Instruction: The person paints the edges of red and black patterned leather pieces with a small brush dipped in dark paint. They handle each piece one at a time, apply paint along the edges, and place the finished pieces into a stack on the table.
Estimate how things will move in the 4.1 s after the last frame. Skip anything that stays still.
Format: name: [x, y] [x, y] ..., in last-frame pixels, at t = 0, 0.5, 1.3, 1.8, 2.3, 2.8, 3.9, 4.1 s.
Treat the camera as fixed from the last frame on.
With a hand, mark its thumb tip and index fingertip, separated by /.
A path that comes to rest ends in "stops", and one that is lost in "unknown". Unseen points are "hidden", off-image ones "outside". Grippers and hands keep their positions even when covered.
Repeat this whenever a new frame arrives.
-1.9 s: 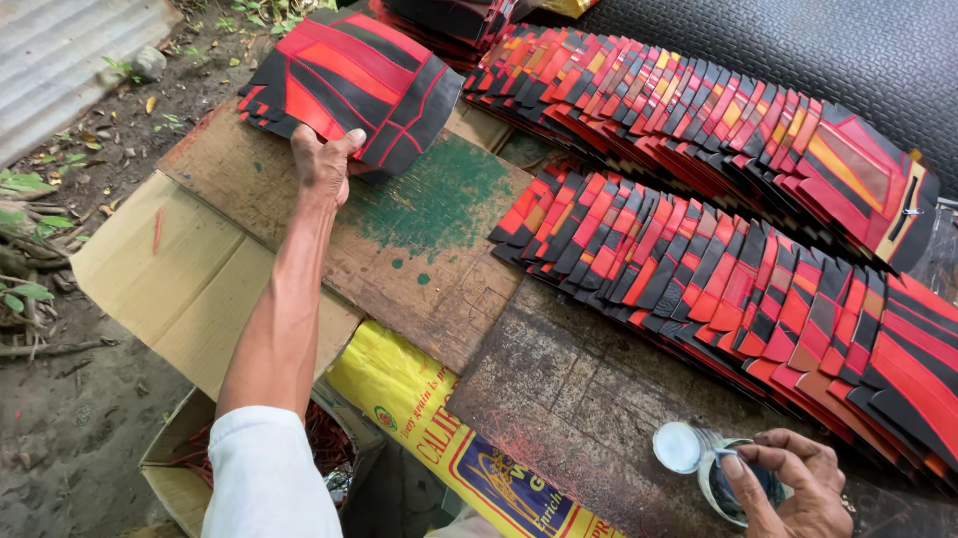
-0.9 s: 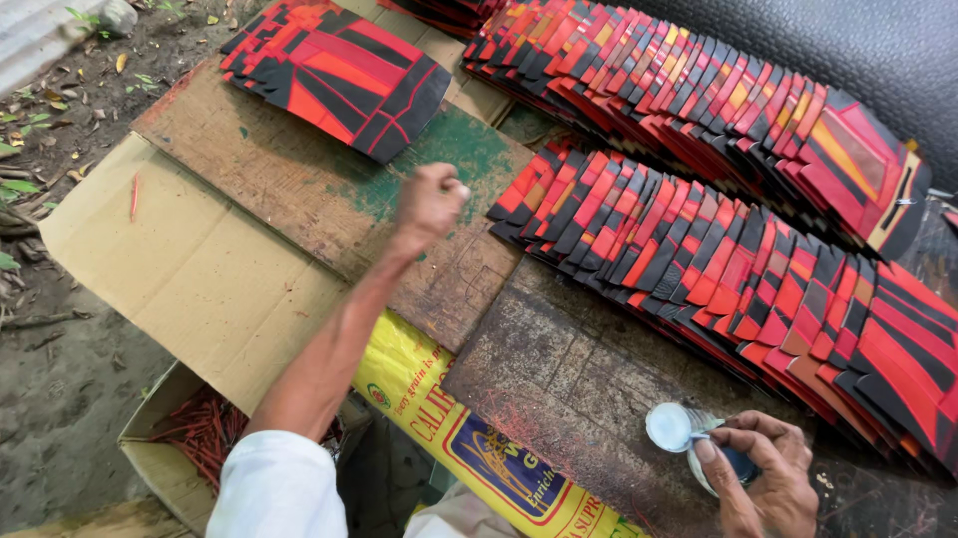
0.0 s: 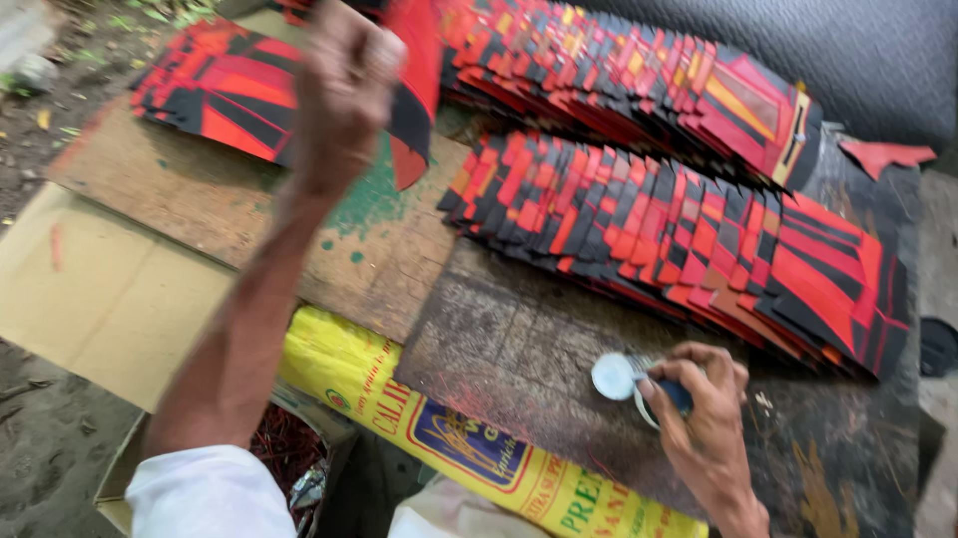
red and black striped leather piece: [412, 82] [458, 233] [492, 241] [530, 247] [584, 262] [589, 257] [596, 289] [596, 297]
small blue paint applicator: [641, 377] [635, 366] [627, 348] [640, 352] [650, 341] [613, 381] [678, 336] [686, 333]
left hand: [385, 43]/[373, 69] [353, 222]/[379, 220] [487, 293]/[481, 270] [513, 315]/[522, 308] [555, 330]/[570, 329] [561, 324]/[578, 323] [556, 349]/[568, 349] [556, 353]/[566, 353]
right hand: [643, 388]/[655, 376] [634, 386]/[622, 371] [627, 362]/[638, 349] [642, 361]/[654, 349] [657, 351]/[653, 346] [625, 387]/[627, 382] [675, 350]/[670, 348] [691, 341]/[683, 342]

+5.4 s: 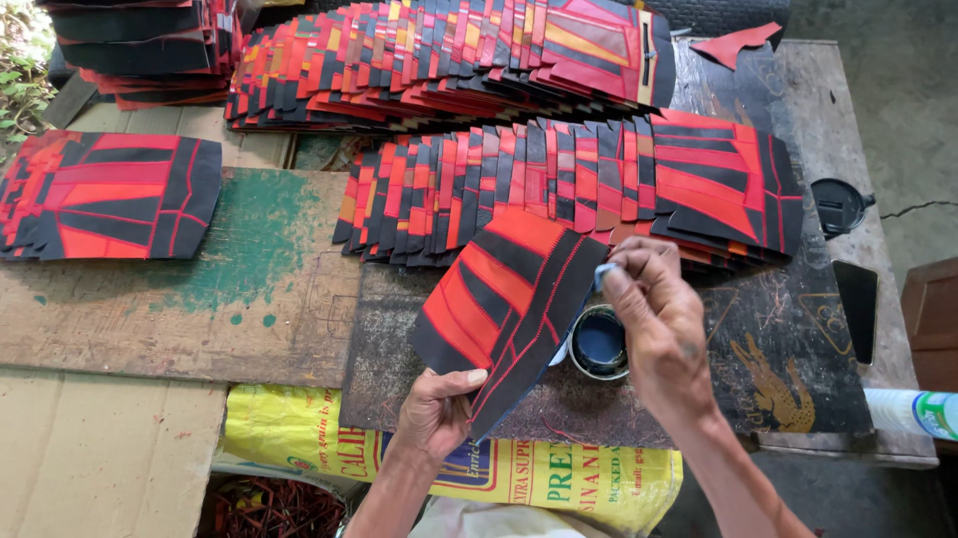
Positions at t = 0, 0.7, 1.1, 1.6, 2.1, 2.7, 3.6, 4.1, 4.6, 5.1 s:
red and black striped leather piece: [506, 309] [505, 313] [506, 316] [504, 310] [497, 285] [355, 203] [123, 200] [116, 209] stops
small blue paint applicator: [605, 273] [612, 259] [611, 261] [609, 260] [573, 289] [579, 329] [610, 322] [563, 337] hidden hidden
left hand: [475, 374]/[486, 336] [473, 373]/[482, 336] [473, 374]/[484, 337] [472, 372]/[480, 330] [475, 342]/[481, 337] [394, 273]/[398, 271] [165, 232]/[126, 232] [199, 248]/[189, 240] [339, 222]/[336, 230] [292, 169]/[287, 178]
right hand: [611, 280]/[603, 279] [621, 264]/[609, 256] [622, 263]/[612, 256] [618, 264]/[609, 259] [581, 289]/[576, 286] [582, 337]/[589, 330] [610, 321]/[623, 322] [574, 340]/[572, 323] [556, 344]/[541, 336] [562, 348]/[547, 338]

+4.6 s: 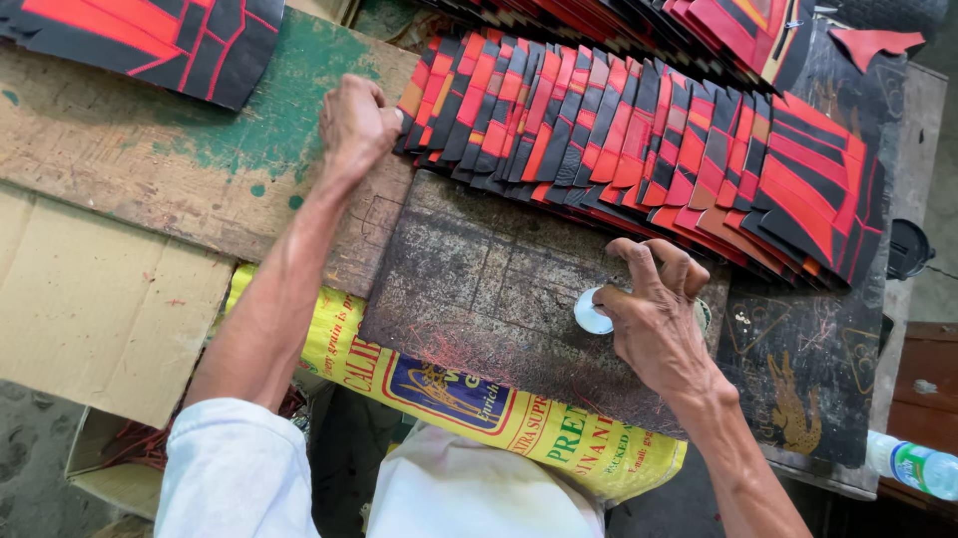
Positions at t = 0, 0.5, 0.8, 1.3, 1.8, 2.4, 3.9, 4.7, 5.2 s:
red and black leather piece with tan and blue patches: hidden [406, 52] outside [466, 148] [478, 144] [554, 193] [572, 210] [566, 250] [568, 272]
small blue paint applicator: hidden hidden hidden [608, 305] [610, 304] [639, 278] [662, 272] [664, 290] [725, 255]
left hand: [391, 112]/[386, 120] [371, 23]/[361, 34] outside [380, 171]/[401, 169] [483, 198]/[475, 160] [516, 269]/[535, 269] [527, 277]/[546, 279] [517, 311]/[532, 272] [513, 329]/[535, 285]
right hand: [612, 315]/[600, 303] [619, 321]/[609, 307] [612, 321]/[609, 308] [609, 322]/[609, 303] [615, 314]/[617, 302] [655, 287]/[648, 281] [665, 281]/[660, 277] [679, 291]/[673, 283] [734, 267]/[725, 263]

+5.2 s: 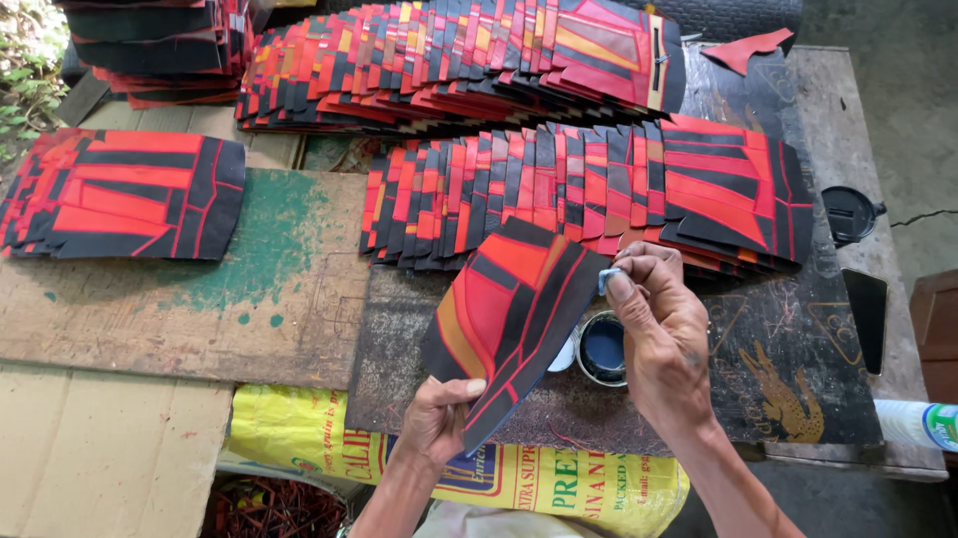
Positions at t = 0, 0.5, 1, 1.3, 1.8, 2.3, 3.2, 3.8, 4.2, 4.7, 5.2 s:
red and black leather piece with tan and blue patches: [512, 321] [512, 321] [510, 317] [501, 304] [161, 155] [104, 198] [133, 201] [148, 206] stops
small blue paint applicator: [608, 278] [618, 272] [618, 268] [568, 320] [613, 323] [623, 329] [625, 340] [580, 342] [567, 337] [602, 345] [595, 346]
left hand: [474, 384]/[491, 339] [473, 386]/[487, 339] [474, 380]/[487, 339] [468, 367]/[475, 325] [243, 214]/[226, 206] [161, 232]/[146, 205] [155, 237]/[118, 239] [354, 225]/[351, 235] [371, 206]/[364, 210] [368, 205]/[367, 201] [358, 211]/[366, 204]
right hand: [616, 287]/[611, 285] [634, 278]/[626, 266] [630, 274]/[625, 263] [577, 323]/[572, 319] [619, 323]/[624, 315] [628, 327]/[636, 324] [630, 338]/[638, 336] [592, 354]/[594, 336] [576, 344]/[573, 332] [611, 352]/[611, 336] [601, 355]/[605, 340]

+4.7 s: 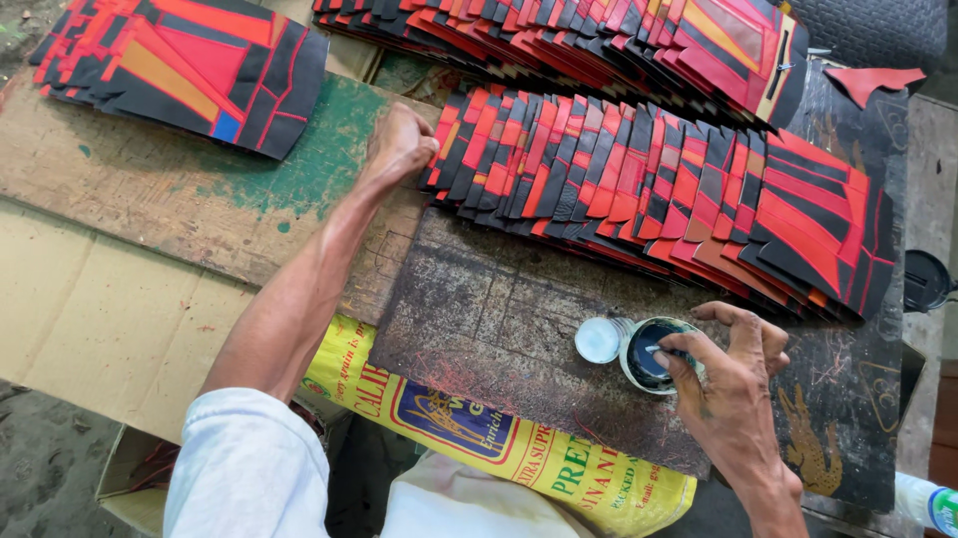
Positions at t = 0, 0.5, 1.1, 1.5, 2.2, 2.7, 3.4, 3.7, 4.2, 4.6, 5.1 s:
bunch of red and black leather pieces: hidden [483, 150] [484, 140] [503, 98] [401, 29] [633, 159] [646, 170] stops
red and black leather piece with parallel stripes: hidden hidden hidden hidden [459, 36] [654, 164] [659, 165] [652, 161] [602, 145] [419, 261] [418, 284]
small blue paint applicator: [654, 350] [646, 349] [646, 350] [648, 349] [648, 351] [657, 358] [666, 348] [659, 352] [638, 353] [631, 348] [621, 343]
left hand: [431, 141]/[431, 137] [419, 145]/[429, 140] [461, 105]/[445, 137] [487, 112]/[478, 84] outside [593, 139]/[589, 125] [598, 186]/[552, 160] [593, 183]/[541, 135] [504, 137]/[502, 88] [329, 246]/[347, 230] [389, 302]/[384, 269]
right hand: [662, 360]/[668, 343] [649, 360]/[658, 345] [649, 361]/[657, 345] [652, 360]/[659, 343] [653, 361]/[660, 346] [665, 370]/[671, 356] [676, 362]/[681, 347] [673, 360]/[666, 350] [654, 361]/[646, 352] [625, 351]/[608, 345] [618, 349]/[608, 345]

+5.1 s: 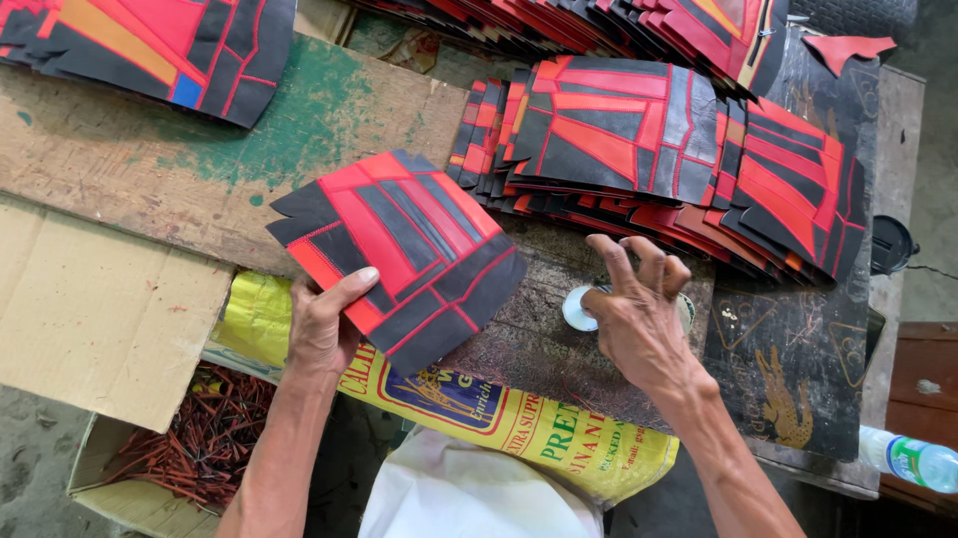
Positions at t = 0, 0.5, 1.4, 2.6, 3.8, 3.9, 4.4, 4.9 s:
red and black leather piece with parallel stripes: [401, 257] [383, 232] [514, 204] [539, 246] [522, 279] [522, 279] [519, 266] [466, 187]
small blue paint applicator: [609, 310] [600, 305] [575, 314] [637, 267] [679, 251] [666, 262] [621, 297] [603, 321]
left hand: [372, 275]/[365, 242] [358, 304]/[351, 267] [486, 279]/[497, 258] [496, 304]/[510, 282] [473, 331]/[485, 288] [474, 332]/[484, 285] [474, 322]/[487, 282] [437, 263]/[424, 224]
right hand: [605, 317]/[595, 313] [600, 318]/[606, 304] [586, 314]/[583, 307] [642, 282]/[635, 275] [694, 259]/[689, 247] [677, 270]/[672, 261] [638, 300]/[633, 295] [603, 334]/[614, 321]

